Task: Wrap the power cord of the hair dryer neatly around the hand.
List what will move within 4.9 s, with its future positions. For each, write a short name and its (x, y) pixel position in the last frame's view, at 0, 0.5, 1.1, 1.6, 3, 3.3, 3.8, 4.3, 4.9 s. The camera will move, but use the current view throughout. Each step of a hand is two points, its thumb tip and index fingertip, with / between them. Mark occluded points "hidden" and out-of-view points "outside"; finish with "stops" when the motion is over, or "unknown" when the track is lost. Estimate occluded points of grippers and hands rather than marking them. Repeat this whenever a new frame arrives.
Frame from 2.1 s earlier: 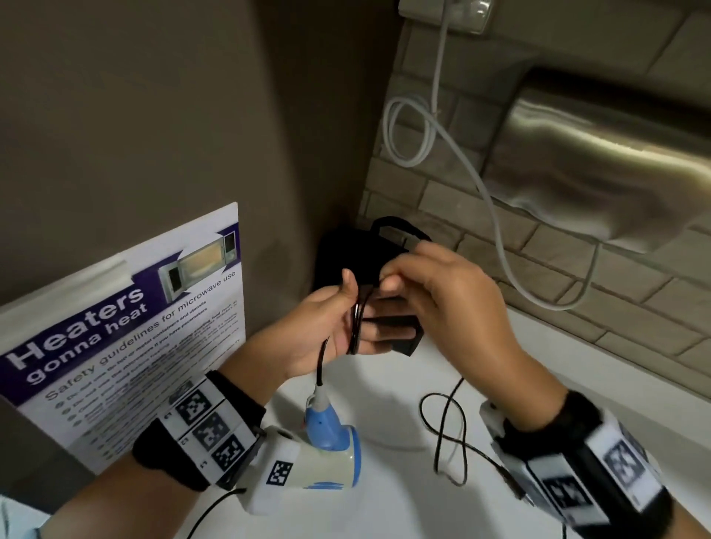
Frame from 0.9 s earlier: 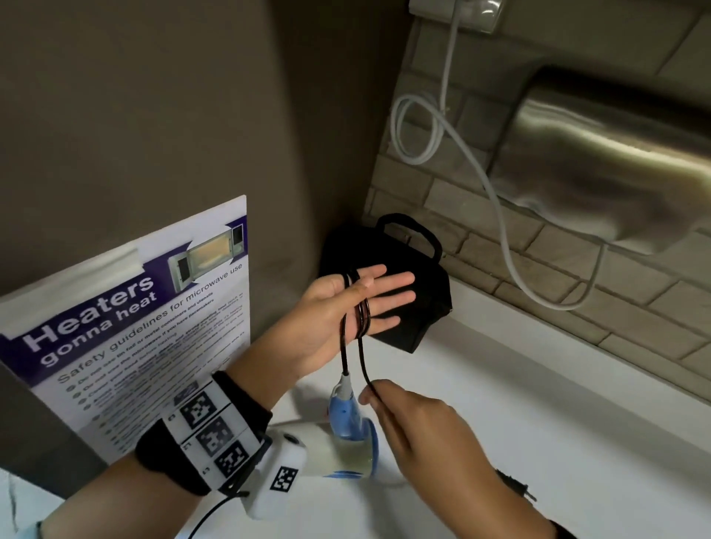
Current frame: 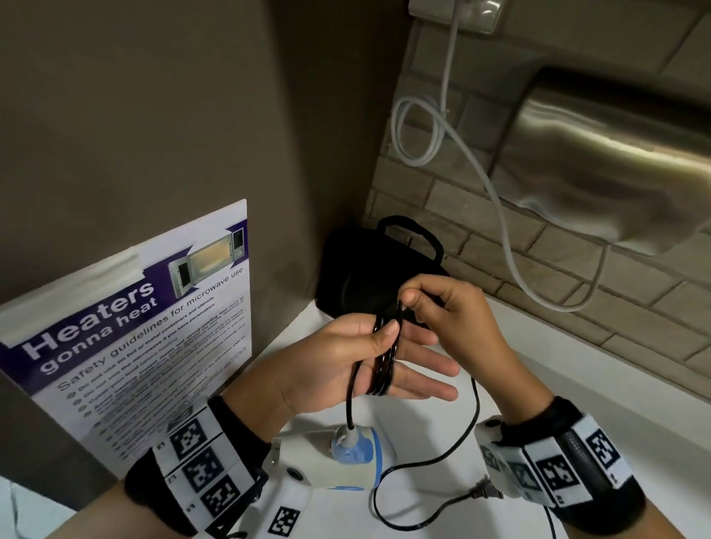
white and blue hair dryer with black cord: (333, 458) (335, 458) (337, 459) (333, 460) (336, 474) (332, 477) (336, 473) (336, 474) (333, 483)
left hand: (401, 325)/(438, 342) (401, 317)/(433, 301) (395, 302)/(417, 291) (398, 327)/(430, 348) (389, 306)/(415, 315) (387, 317)/(427, 333) (384, 309)/(415, 314) (371, 301)/(392, 291) (401, 328)/(428, 370)
right hand: (396, 291)/(397, 308) (374, 385)/(346, 396) (407, 389)/(391, 385) (398, 296)/(399, 314) (405, 337)/(383, 336) (416, 289)/(412, 304) (388, 364)/(374, 364) (418, 405)/(394, 410) (411, 323)/(416, 330)

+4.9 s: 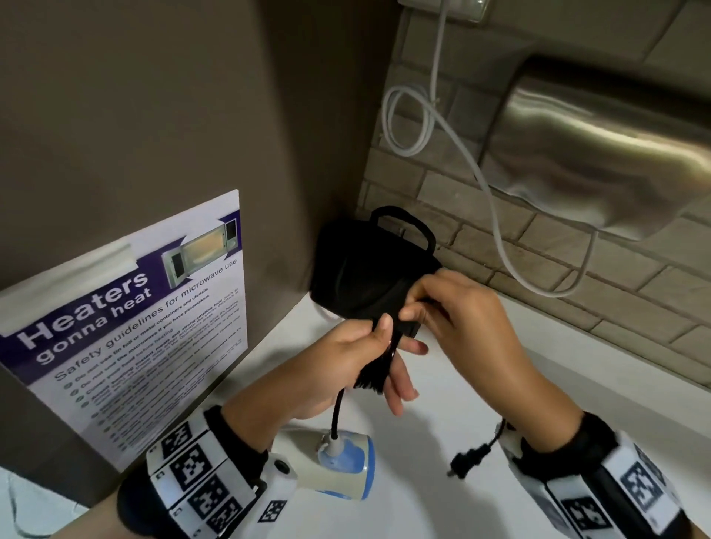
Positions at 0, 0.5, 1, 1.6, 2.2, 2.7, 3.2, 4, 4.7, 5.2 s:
white and blue hair dryer with black cord: (330, 465) (331, 457) (330, 456) (335, 455) (337, 451) (334, 456) (337, 462) (339, 460) (338, 451) (339, 446)
left hand: (394, 313)/(421, 354) (366, 288)/(382, 310) (347, 274)/(360, 290) (392, 298)/(391, 323) (362, 273)/(376, 293) (407, 301)/(419, 348) (408, 319)/(398, 357) (407, 301)/(390, 352) (396, 343)/(383, 374) (398, 351)/(394, 379)
right hand: (404, 309)/(409, 316) (379, 345)/(375, 369) (383, 379)/(371, 397) (409, 304)/(374, 326) (380, 442)/(346, 413) (426, 321)/(418, 325) (400, 331)/(410, 354) (398, 322)/(398, 344) (406, 342)/(405, 347) (417, 350)/(413, 372)

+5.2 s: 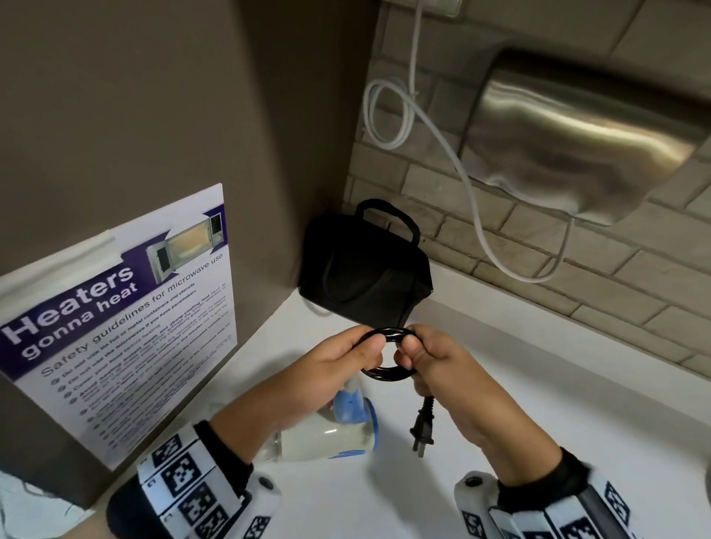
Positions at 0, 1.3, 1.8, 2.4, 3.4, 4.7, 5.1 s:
white and blue hair dryer with black cord: (329, 430) (328, 438) (330, 440) (330, 441) (330, 449) (319, 463) (313, 458)
left hand: (383, 336)/(381, 363) (363, 329)/(365, 361) (361, 333)/(357, 355) (360, 328)/(371, 345) (377, 340)/(383, 351) (368, 328)/(369, 341) (368, 340)/(379, 341)
right hand: (403, 336)/(399, 357) (424, 296)/(410, 298) (399, 308)/(382, 315) (378, 332)/(362, 342) (380, 370)/(367, 355) (381, 400)/(370, 407) (392, 338)/(388, 376)

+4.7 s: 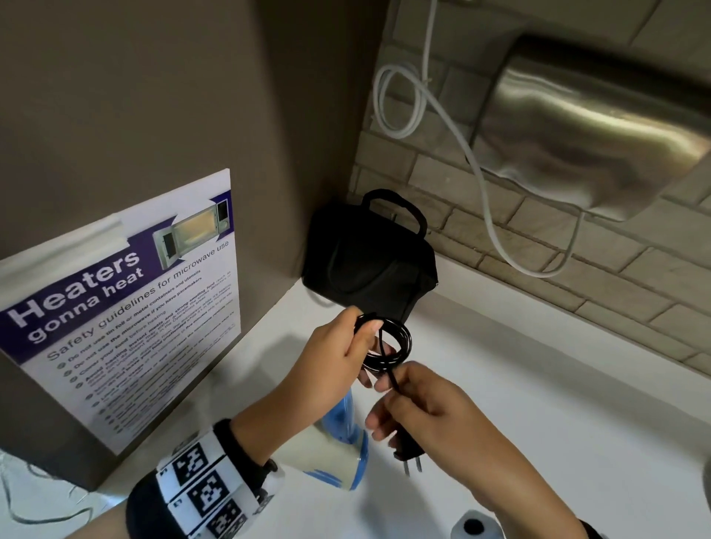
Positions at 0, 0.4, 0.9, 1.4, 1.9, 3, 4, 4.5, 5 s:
white and blue hair dryer with black cord: (324, 452) (319, 448) (325, 443) (320, 444) (321, 444) (318, 432) (324, 439) stops
left hand: (375, 320)/(376, 332) (375, 331)/(386, 333) (379, 314)/(386, 326) (375, 309)/(388, 330) (380, 312)/(389, 335) (363, 301)/(379, 317) (380, 318)/(397, 329) (380, 324)/(394, 343) (372, 317)/(388, 322)
right hand: (387, 392)/(377, 398) (400, 330)/(395, 368) (398, 333)/(399, 346) (394, 341)/(390, 344) (394, 338)/(395, 347) (409, 369)/(394, 355) (400, 353)/(393, 333) (445, 369)/(425, 368) (430, 337)/(411, 335)

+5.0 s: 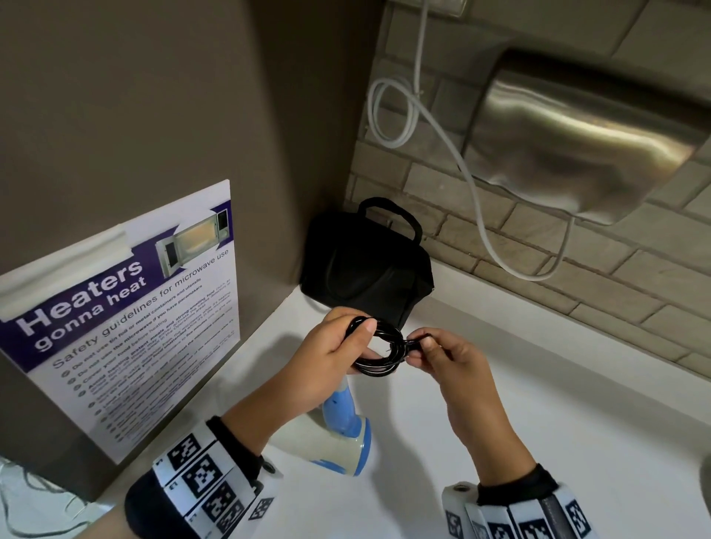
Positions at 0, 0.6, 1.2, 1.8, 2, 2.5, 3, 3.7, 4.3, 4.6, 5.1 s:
left hand: (370, 321)/(385, 326) (372, 321)/(382, 326) (363, 313)/(376, 326) (365, 320)/(373, 313) (367, 311)/(376, 315) (384, 315)/(369, 314) (369, 308)/(357, 311) (394, 316)/(382, 306) (375, 293)/(379, 285) (353, 273)/(368, 299) (362, 291)/(378, 306)
right hand: (427, 340)/(408, 339) (409, 339)/(402, 329) (388, 342)/(377, 333) (367, 355)/(369, 310) (368, 348)/(389, 302) (370, 347)/(360, 364) (375, 364)/(344, 399) (352, 346)/(342, 366) (363, 345)/(351, 356) (385, 336)/(384, 337) (385, 323)/(382, 327)

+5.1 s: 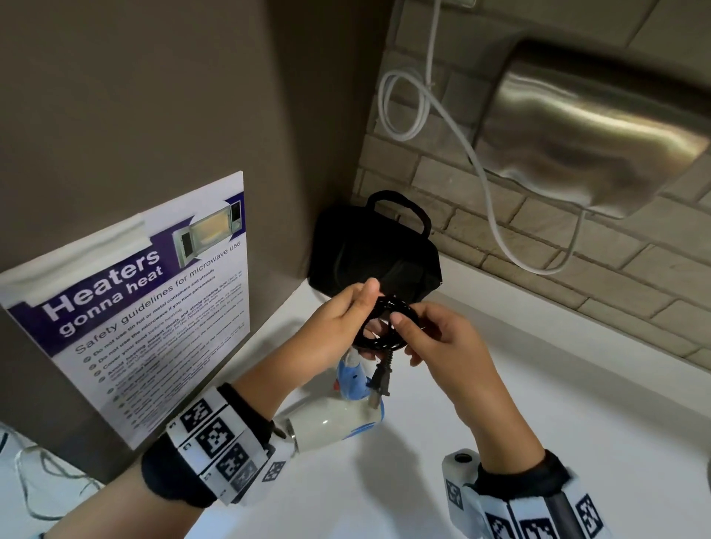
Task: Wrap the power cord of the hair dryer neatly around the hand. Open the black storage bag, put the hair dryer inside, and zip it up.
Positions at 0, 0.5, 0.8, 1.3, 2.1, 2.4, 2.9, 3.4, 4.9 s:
white and blue hair dryer with black cord: (336, 417) (355, 425) (367, 472) (371, 503) (367, 494) stops
black storage bag with handles: (375, 255) (375, 255) (375, 255) (375, 255) (375, 255) (375, 255) (372, 260) (348, 287) (298, 366)
left hand: (374, 282)/(389, 298) (381, 387)/(380, 367) (413, 413)/(403, 407) (408, 440)/(396, 433) (354, 395)/(353, 397) (332, 382)/(337, 382) (319, 367)/(326, 368) (327, 327)/(341, 323) (266, 335)/(266, 342)
right hand: (396, 314)/(393, 318) (434, 334)/(420, 339) (453, 369)/(444, 372) (442, 410)/(437, 422) (393, 419)/(380, 414) (364, 317)/(379, 283) (379, 277)/(393, 263) (390, 284)/(392, 275) (364, 298)/(348, 303)

